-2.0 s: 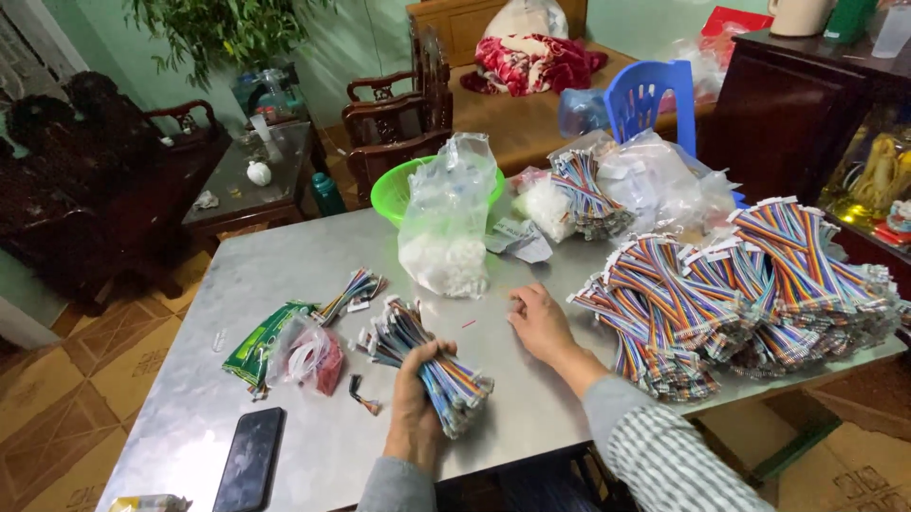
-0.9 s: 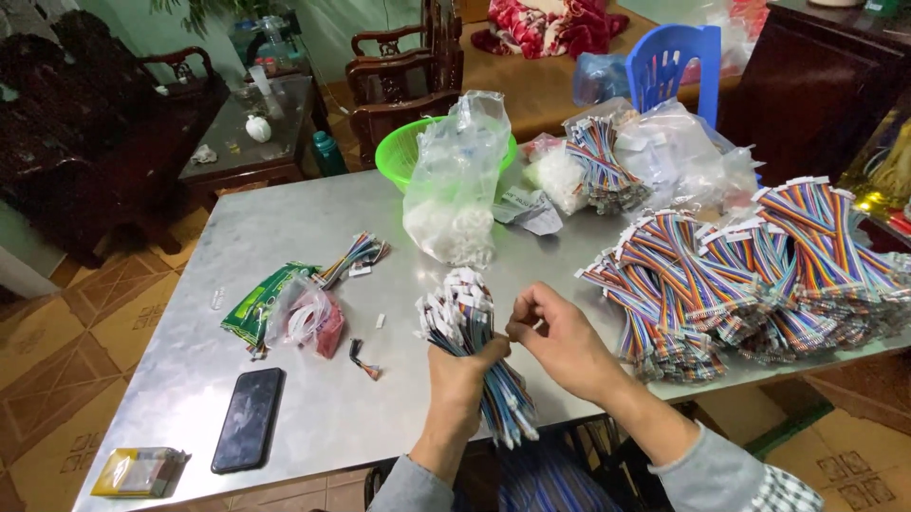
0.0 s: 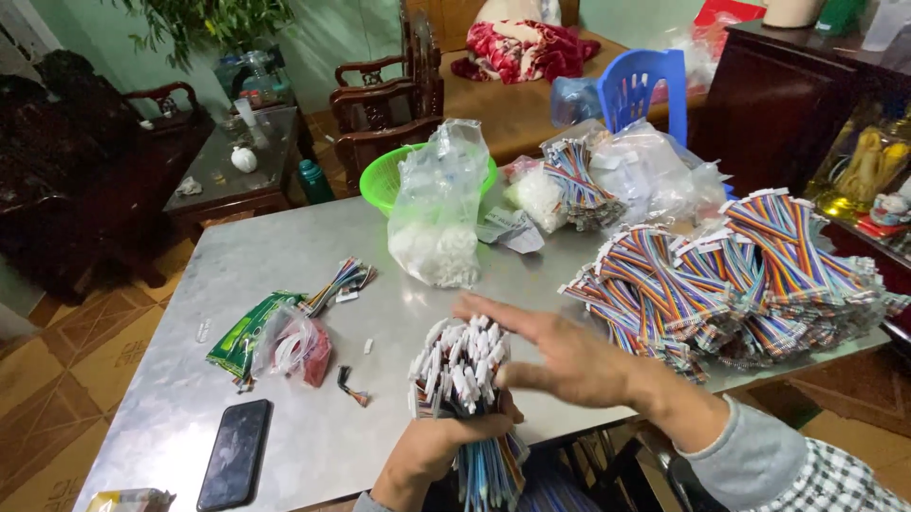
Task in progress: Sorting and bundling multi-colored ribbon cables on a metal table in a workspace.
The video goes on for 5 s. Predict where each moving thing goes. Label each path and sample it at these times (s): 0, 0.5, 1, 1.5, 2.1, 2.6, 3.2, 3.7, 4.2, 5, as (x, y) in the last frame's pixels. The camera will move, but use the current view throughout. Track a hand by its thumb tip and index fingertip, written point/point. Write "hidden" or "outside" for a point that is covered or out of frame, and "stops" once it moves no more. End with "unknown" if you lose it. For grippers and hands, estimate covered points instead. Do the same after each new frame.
ribbon cable bundle with white connectors: (467, 398) (488, 427) (483, 429) (492, 431) (488, 452) (504, 449) (453, 427) (443, 390) (362, 361) (327, 194)
left hand: (511, 425)/(510, 411) (530, 427)/(519, 380) (521, 433)/(515, 414) (504, 445)/(501, 437) (492, 483)/(498, 456) (517, 462)/(534, 435) (492, 433)/(483, 404) (465, 367)/(450, 363) (388, 360)/(396, 341) (344, 199)/(326, 200)
right hand: (498, 376)/(460, 298) (479, 491)/(431, 362) (538, 403)/(498, 400) (512, 439)/(454, 429) (560, 423)/(462, 398) (555, 478)/(466, 382) (537, 349)/(524, 346) (464, 474)/(467, 367) (449, 356)/(434, 338) (453, 373)/(459, 339)

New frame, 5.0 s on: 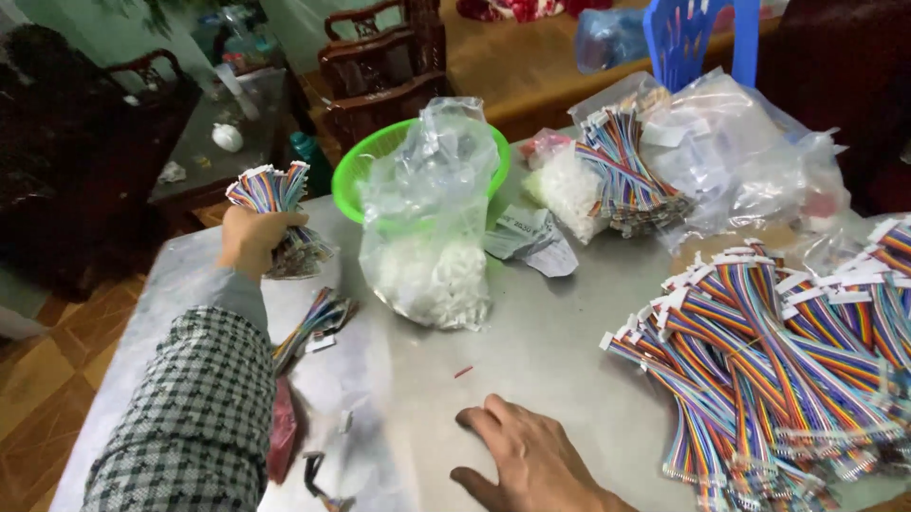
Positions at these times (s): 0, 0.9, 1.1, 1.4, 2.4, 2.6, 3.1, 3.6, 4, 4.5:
ribbon cable bundle with white connectors: (278, 216) (331, 229) stops
ribbon cable bundle with white connectors: (776, 348) (776, 348) (776, 348) (778, 356) (371, 233) (211, 217) (289, 245) stops
ribbon cable bundle with white connectors: (697, 395) (697, 395) (697, 395) (697, 395) (697, 395) (697, 395) (697, 395) (697, 395) (697, 395) (721, 388)
left hand: (306, 216)/(281, 219) (560, 341)/(561, 319) (786, 363)/(756, 378) (813, 367)/(752, 413) (362, 231)/(398, 234) (243, 221)/(238, 211) (322, 240)/(288, 229) (363, 248)/(320, 269) (757, 392)/(733, 393) (736, 379)/(738, 383)
right hand: (457, 475)/(464, 424) (452, 474)/(459, 423) (460, 467)/(474, 423) (462, 465)/(470, 419) (462, 466)/(472, 423) (457, 459)/(467, 422) (455, 456)/(469, 416) (458, 463)/(476, 429) stops

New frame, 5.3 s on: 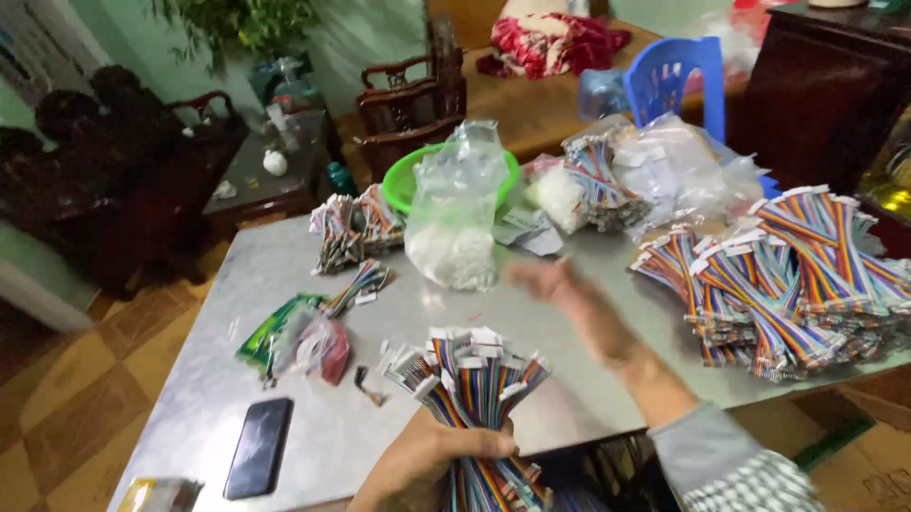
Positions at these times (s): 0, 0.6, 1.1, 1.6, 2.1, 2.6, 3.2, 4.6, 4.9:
ribbon cable bundle with white connectors: (470, 405) (480, 490) (507, 480) (447, 460) (254, 234) (274, 225) (307, 223) (280, 255) (280, 255)
ribbon cable bundle with white connectors: (828, 249) (828, 249) (828, 249) (828, 249) hidden hidden hidden (847, 244) (874, 199)
left hand: (514, 448)/(499, 434) outside/(539, 444) outside/(505, 418) outside/(497, 475) (274, 235)/(274, 249) (293, 244)/(248, 242) (327, 264)/(295, 237) (496, 401)/(496, 406) (504, 403)/(501, 408)
right hand: (564, 265)/(511, 271) (518, 472)/(519, 342) (492, 453)/(516, 395) (496, 375)/(459, 317) (420, 399)/(431, 382) (420, 389)/(436, 381) (420, 389)/(436, 378) (819, 279)/(871, 269) (856, 251)/outside

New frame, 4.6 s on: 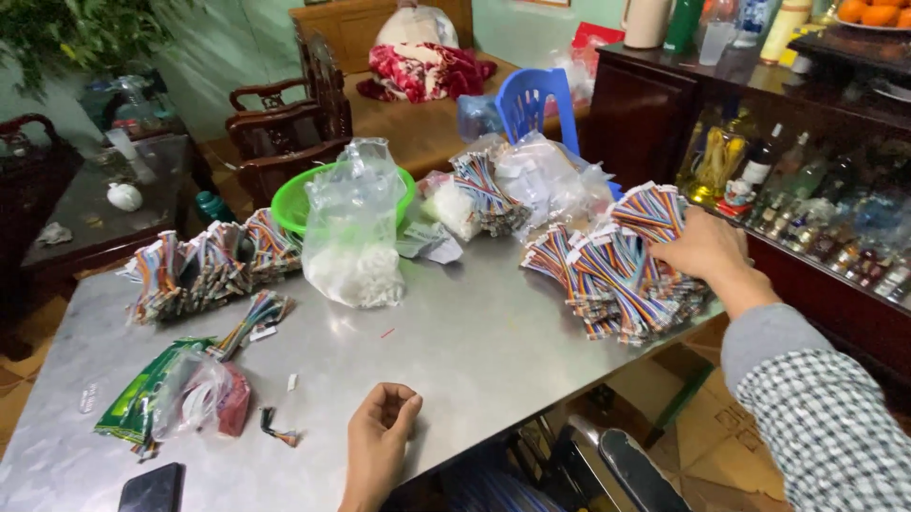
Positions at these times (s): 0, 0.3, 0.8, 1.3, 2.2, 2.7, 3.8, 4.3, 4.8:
ribbon cable bundle with white connectors: (662, 220) (672, 184) (475, 334) (424, 420) (438, 443) (438, 450) (398, 450) (347, 443) (168, 238)
left hand: (416, 399)/(416, 404) (423, 399)/(421, 404) (452, 391)/(489, 341) (469, 434)/(458, 397) (481, 479)/(448, 413) (469, 493)/(461, 446) (455, 500)/(453, 478) (390, 470)/(395, 438) (184, 242)/(183, 247)
right hand: (649, 249)/(679, 237) (667, 223)/(699, 192) (483, 354)/(482, 307) (443, 404)/(433, 383) (415, 396)/(403, 368) (446, 402)/(406, 340) (394, 411)/(378, 361) (379, 362)/(363, 363) (362, 392)/(374, 385)

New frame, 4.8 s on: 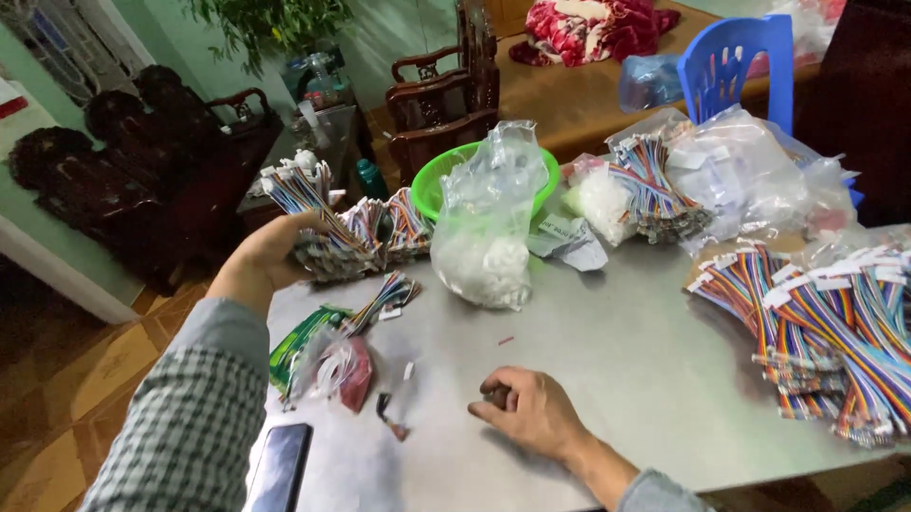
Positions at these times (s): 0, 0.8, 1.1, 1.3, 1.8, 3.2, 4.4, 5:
ribbon cable bundle with white connectors: (316, 220) (397, 214) stops
ribbon cable bundle with white connectors: (847, 334) (847, 334) (847, 334) (847, 334) (863, 332) (533, 471) (213, 272) (285, 260)
left hand: (328, 226)/(327, 230) (398, 196)/(354, 180) (505, 376)/(498, 367) (522, 407)/(518, 402) (524, 432)/(528, 442) outside/(587, 476) (242, 274)/(220, 280) (290, 256)/(270, 242)
right hand: (472, 410)/(486, 403) (473, 402)/(494, 394) (497, 375)/(502, 387) (509, 372)/(506, 377) (839, 403)/outside (584, 482)/(566, 456) (421, 446)/(451, 419) (421, 442)/(452, 421)

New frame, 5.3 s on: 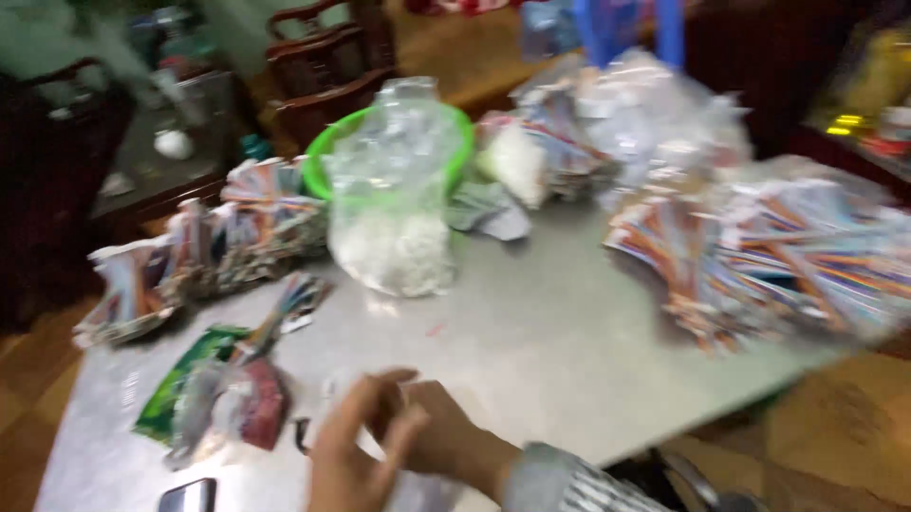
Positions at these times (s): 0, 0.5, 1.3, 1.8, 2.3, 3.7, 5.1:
ribbon cable bundle with white connectors: (811, 249) (811, 249) (828, 194) (808, 112) outside outside (234, 228)
left hand: (422, 413)/(417, 378) (441, 422)/(445, 418) (444, 430)/(448, 434) (451, 428)/(450, 433) (515, 468)/(512, 433) outside/(468, 471) (361, 309)/(353, 352)
right hand: (384, 425)/(388, 422) (615, 287)/(607, 279) (844, 224)/(885, 209) (787, 164)/(829, 132) outside/(478, 470) (441, 471)/(412, 335) (397, 377)/(420, 382)

